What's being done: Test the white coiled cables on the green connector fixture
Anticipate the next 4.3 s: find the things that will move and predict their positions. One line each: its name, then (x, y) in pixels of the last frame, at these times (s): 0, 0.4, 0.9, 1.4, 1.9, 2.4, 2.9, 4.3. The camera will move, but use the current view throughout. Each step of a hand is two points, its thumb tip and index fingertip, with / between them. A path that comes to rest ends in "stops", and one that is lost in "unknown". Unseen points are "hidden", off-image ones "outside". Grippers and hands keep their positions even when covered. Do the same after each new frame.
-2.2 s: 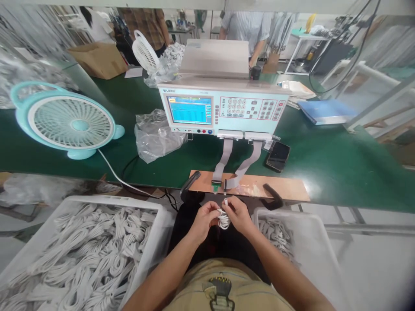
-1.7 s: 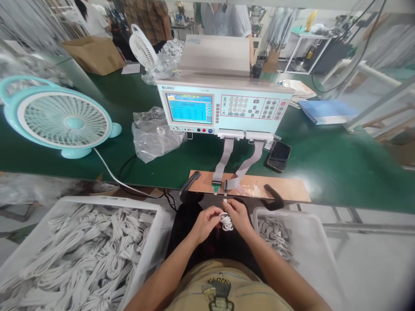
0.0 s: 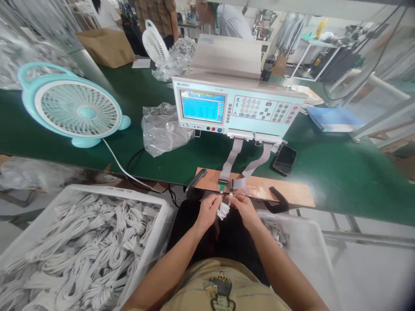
white coiled cable: hidden hidden hidden hidden hidden hidden (174, 245) (214, 232)
left hand: (222, 198)/(223, 206) (223, 196)/(222, 205) (222, 195)/(226, 196) (224, 193)/(227, 197) (213, 200)/(215, 207) (113, 226)/(112, 223) (190, 206)/(191, 212) (223, 193)/(222, 202)

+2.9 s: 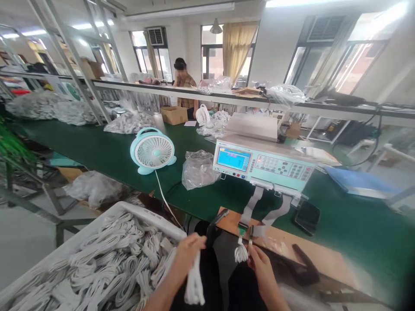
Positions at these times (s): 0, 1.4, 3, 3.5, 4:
white coiled cable: (195, 281) (231, 282) hidden hidden hidden
left hand: (214, 241)/(213, 248) (244, 237)/(241, 247) unknown

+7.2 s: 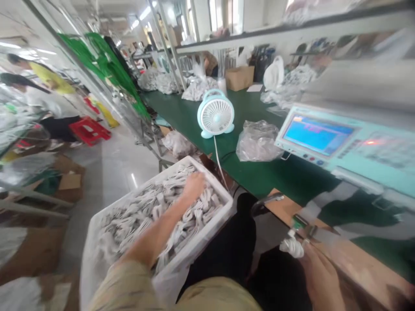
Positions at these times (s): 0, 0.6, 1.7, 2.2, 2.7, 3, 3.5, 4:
left hand: (202, 184)/(203, 181) (239, 201)/(236, 204) (295, 233)/(289, 241) (294, 233)/(287, 241) (292, 234)/(289, 241) (293, 234)/(289, 242) (292, 233)/(286, 240) (297, 231)/(288, 240)
right hand: (303, 243)/(299, 241) (304, 242)/(295, 239) (303, 242)/(294, 244) (304, 241)/(297, 249) (306, 247)/(297, 253) (306, 244)/(295, 247) (304, 239)/(294, 241) (303, 238)/(293, 241)

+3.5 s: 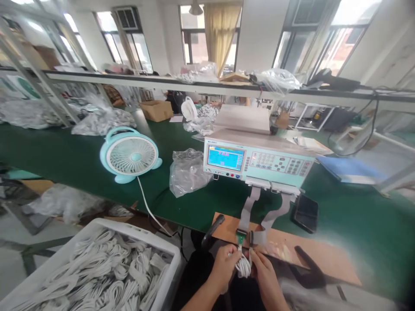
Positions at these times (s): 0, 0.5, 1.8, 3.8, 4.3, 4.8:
right hand: (250, 252)/(245, 258) (249, 251)/(245, 258) (287, 158)/(294, 151) (285, 185)/(286, 177) (253, 253)/(248, 260) (253, 258)/(245, 264)

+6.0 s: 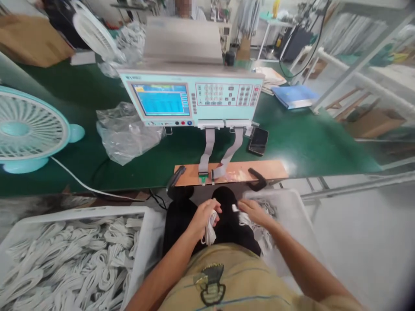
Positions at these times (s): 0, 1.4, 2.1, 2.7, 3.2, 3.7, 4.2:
white coiled cable: (209, 229) (212, 234) (211, 205) (214, 201) stops
left hand: (216, 201)/(219, 210) (216, 210)/(220, 214) (206, 198)/(206, 196) (202, 195)/(205, 198) (206, 190)/(210, 195) stops
right hand: (240, 205)/(242, 214) (216, 226)/(213, 229) (214, 192)/(212, 195) (212, 189)/(214, 193) (212, 188)/(211, 192) stops

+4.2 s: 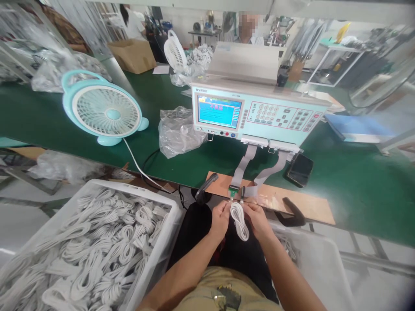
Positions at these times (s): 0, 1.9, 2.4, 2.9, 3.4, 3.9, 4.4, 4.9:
white coiled cable: (239, 220) (238, 220) (233, 232) hidden hidden hidden hidden hidden
white coiled cable: hidden hidden hidden (165, 231) (227, 238) (238, 227) (240, 221) (242, 222)
left hand: (231, 203)/(234, 209) (190, 210)/(192, 204) (88, 227)/(93, 224) (149, 221)/(153, 213) (225, 238)/(232, 237) (236, 218)/(236, 219) (234, 219)/(236, 214) (235, 211)/(235, 212)
right hand: (240, 205)/(237, 205) (238, 207)/(239, 203) (234, 216)/(234, 216) (257, 241)/(259, 238) (238, 230)/(236, 235) (241, 210)/(238, 215) (242, 208)/(238, 210) (241, 205)/(240, 210)

